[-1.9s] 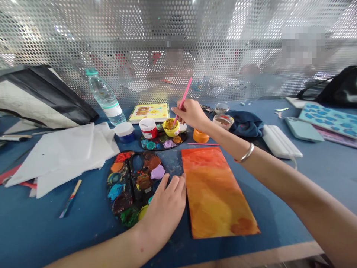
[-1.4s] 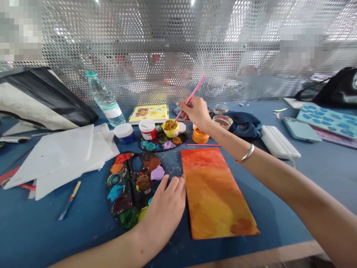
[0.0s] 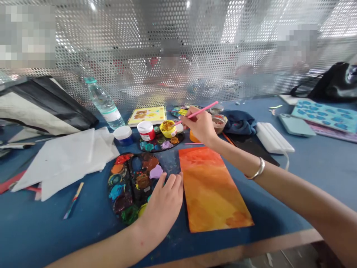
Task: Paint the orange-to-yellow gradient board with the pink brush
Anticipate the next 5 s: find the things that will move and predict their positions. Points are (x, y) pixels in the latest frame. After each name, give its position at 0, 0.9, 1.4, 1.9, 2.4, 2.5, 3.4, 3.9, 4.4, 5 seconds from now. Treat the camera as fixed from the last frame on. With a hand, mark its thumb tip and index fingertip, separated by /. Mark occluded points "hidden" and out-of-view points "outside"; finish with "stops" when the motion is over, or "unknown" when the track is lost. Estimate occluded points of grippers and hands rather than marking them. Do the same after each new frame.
pink paintbrush: (195, 114) (211, 116) (298, 181) (313, 201) (296, 199) (321, 192) (307, 193) (315, 194) (327, 195) (313, 204)
right hand: (181, 119)/(188, 123) (201, 107)/(216, 118) (281, 176)/(293, 186) (286, 192)/(302, 207) (284, 190)/(295, 201) (289, 189)/(301, 201) (288, 184)/(296, 194) (290, 185)/(301, 197) (286, 189)/(299, 203) (283, 197)/(297, 211)

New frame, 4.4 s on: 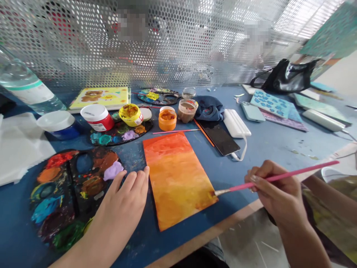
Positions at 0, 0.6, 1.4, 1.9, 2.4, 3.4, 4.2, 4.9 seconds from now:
pink paintbrush: (276, 178) (266, 188) (281, 177) (283, 179) (251, 197) (265, 201) (255, 205) (260, 205)
right hand: (245, 176)/(254, 187) (243, 185)/(253, 196) (255, 175)/(266, 186) (257, 179)/(267, 189) (232, 192)/(243, 203) (251, 192)/(260, 205) (241, 201)/(249, 208) (250, 201)/(255, 208)

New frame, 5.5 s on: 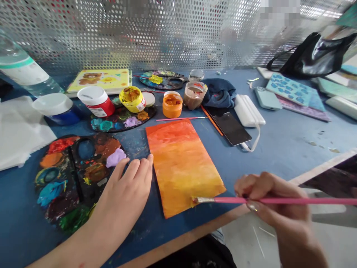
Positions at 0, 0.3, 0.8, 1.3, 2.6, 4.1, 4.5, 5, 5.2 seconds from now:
pink paintbrush: (276, 201) (281, 195) (285, 184) (275, 197) (300, 175) (300, 205) (292, 211) (301, 203) (276, 205)
right hand: (256, 196)/(263, 203) (262, 188)/(270, 195) (259, 182)/(266, 188) (251, 190)/(256, 192) (278, 171)/(283, 174) (258, 199)/(266, 208) (258, 202)/(267, 211) (259, 195)/(270, 205) (240, 197)/(252, 205)

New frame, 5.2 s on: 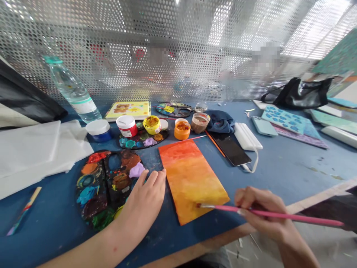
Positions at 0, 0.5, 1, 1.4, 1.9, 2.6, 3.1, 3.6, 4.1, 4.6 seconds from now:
pink paintbrush: (271, 214) (269, 212) (281, 207) (264, 212) (269, 215) (265, 215) (269, 217) (267, 219) (267, 207) (255, 199)
right hand: (241, 207)/(252, 215) (242, 203)/(252, 210) (245, 201)/(256, 211) (232, 205)/(242, 211) (227, 206)/(242, 217) (231, 209)/(244, 217) (236, 212)/(250, 221) (238, 213)/(253, 222) (244, 203)/(256, 209) (242, 195)/(252, 198)

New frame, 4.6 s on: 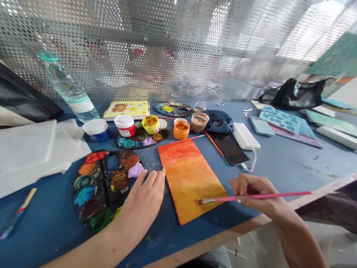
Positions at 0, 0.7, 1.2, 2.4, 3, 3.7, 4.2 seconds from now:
pink paintbrush: (254, 197) (275, 200) (296, 191) (255, 158) (227, 103) (202, 107) (206, 103)
left hand: (151, 189)/(164, 172) (150, 188)/(163, 171) (151, 187)/(162, 174) (148, 183)/(155, 161) (139, 163)/(135, 175) (158, 155)/(155, 167) (122, 95)/(156, 128)
right hand: (242, 194)/(252, 197) (259, 194)/(269, 198) (261, 186)/(271, 192) (246, 157)/(229, 153) (213, 103)/(211, 105) (196, 107)/(198, 110) (200, 104)/(205, 111)

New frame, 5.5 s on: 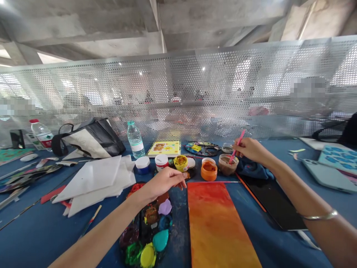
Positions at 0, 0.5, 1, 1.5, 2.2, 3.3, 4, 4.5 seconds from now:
pink paintbrush: (237, 147) (237, 148) (249, 137) (245, 141) (251, 140) (244, 140) (241, 145) (251, 140)
left hand: (189, 176)/(186, 189) (185, 178)/(186, 185) (189, 178)/(191, 184) (190, 179)/(192, 186) (191, 181)/(192, 186) stops
right hand: (232, 148)/(239, 154) (233, 146)/(238, 152) (242, 135)/(246, 144) (238, 143)/(243, 148) (246, 141)/(250, 142) (239, 142)/(241, 147) (234, 147)/(240, 153) (242, 135)/(251, 144)

